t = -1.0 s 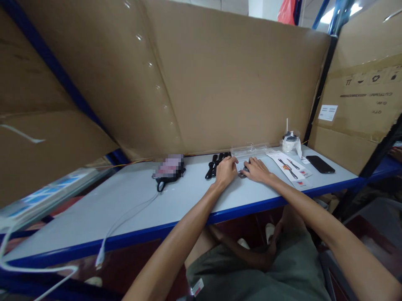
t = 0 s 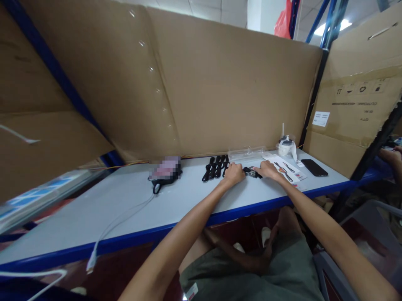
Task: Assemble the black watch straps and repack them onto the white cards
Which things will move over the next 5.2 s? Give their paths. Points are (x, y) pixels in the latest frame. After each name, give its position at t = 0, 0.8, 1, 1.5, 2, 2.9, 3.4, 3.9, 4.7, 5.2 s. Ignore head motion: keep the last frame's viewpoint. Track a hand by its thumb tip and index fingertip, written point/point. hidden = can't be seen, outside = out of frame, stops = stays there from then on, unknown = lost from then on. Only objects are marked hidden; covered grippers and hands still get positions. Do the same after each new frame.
left hand: (242, 171)/(242, 170) (241, 169)/(244, 159) (241, 166)/(244, 158) (236, 162)/(241, 160) (242, 159)/(240, 169) (246, 164)/(243, 171) stops
right hand: (254, 168)/(262, 170) (250, 166)/(249, 163) (243, 179)/(245, 170) (257, 166)/(256, 166) (260, 167)/(257, 168) (259, 168)/(257, 169) (259, 168)/(257, 168) (310, 153)/(335, 139) (358, 151)/outside (366, 157)/outside

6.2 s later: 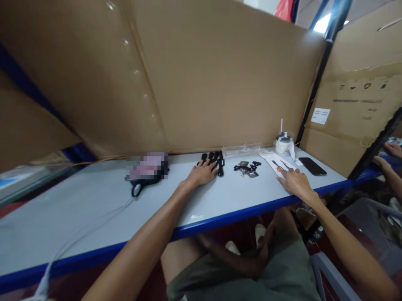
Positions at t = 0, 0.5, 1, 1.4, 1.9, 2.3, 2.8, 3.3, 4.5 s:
black watch strap: (220, 164) (220, 164) (220, 164) (220, 164) (220, 164) (225, 165) (214, 160) (215, 159) (209, 149)
bunch of black watch straps: (208, 162) (203, 160) (200, 158) (202, 158) (203, 160) (202, 164) (199, 163) (196, 163) (196, 166)
left hand: (217, 169)/(216, 163) (209, 168)/(209, 161) (206, 166)/(208, 161) (205, 164)/(203, 161) (206, 158)/(205, 157) (221, 165)/(220, 160) (208, 167)/(206, 162) (207, 167)/(206, 163) (210, 158)/(208, 157)
right hand: (279, 178)/(281, 170) (282, 177)/(283, 172) (282, 178)/(283, 172) (281, 178)/(283, 173) (281, 178)/(282, 173) (282, 178)/(282, 173) (281, 178)/(282, 173) (282, 177)/(283, 170) (263, 176)/(261, 174)

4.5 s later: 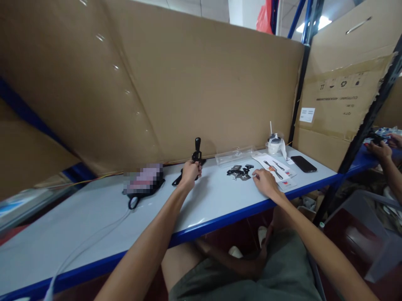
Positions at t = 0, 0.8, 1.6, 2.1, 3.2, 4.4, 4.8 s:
black watch strap: (197, 156) (222, 165) (224, 166) (223, 166) (221, 164) (225, 164) (226, 165)
left hand: (203, 164)/(201, 163) (224, 171)/(222, 171) (225, 171)/(223, 172) (226, 171)/(223, 172) (224, 168)/(223, 171) (226, 166)/(222, 172) (228, 166)/(225, 173)
right hand: (256, 177)/(253, 175) (250, 174)/(247, 174) (255, 179)/(251, 176) (251, 185)/(249, 184) (243, 170)/(240, 173) (230, 165)/(232, 166) (230, 166)/(230, 169)

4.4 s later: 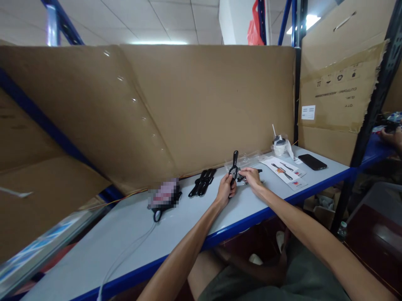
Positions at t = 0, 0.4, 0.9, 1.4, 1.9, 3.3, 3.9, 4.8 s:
black watch strap: (234, 171) (235, 172) (233, 173) (233, 174) (235, 175) (235, 173) (236, 174) (232, 183)
right hand: (239, 171)/(240, 172) (239, 173)/(239, 175) (250, 163)/(246, 165) (255, 175)/(254, 174) (242, 167)/(240, 169) (268, 178)/(264, 180) (245, 171)/(242, 173) (232, 169)/(230, 172)

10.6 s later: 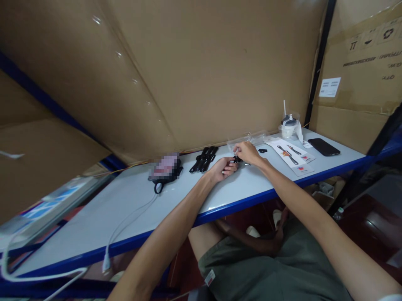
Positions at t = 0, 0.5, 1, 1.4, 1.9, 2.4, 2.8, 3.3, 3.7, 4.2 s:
left hand: (236, 160)/(230, 161) (237, 159)/(230, 161) (236, 159)/(232, 159) (235, 160)/(230, 160) (236, 160)/(232, 160) (236, 160)/(235, 159) (236, 160)/(230, 161) (236, 159)/(231, 160) (236, 159)/(231, 159) (240, 156)/(236, 155)
right hand: (239, 152)/(234, 152) (238, 149)/(233, 149) (238, 151)/(232, 150) (239, 149)/(232, 150) (238, 149)/(232, 149) (238, 147)/(231, 145) (241, 141)/(238, 143) (238, 143)/(235, 146) (238, 145)/(234, 148) (246, 136)/(243, 138)

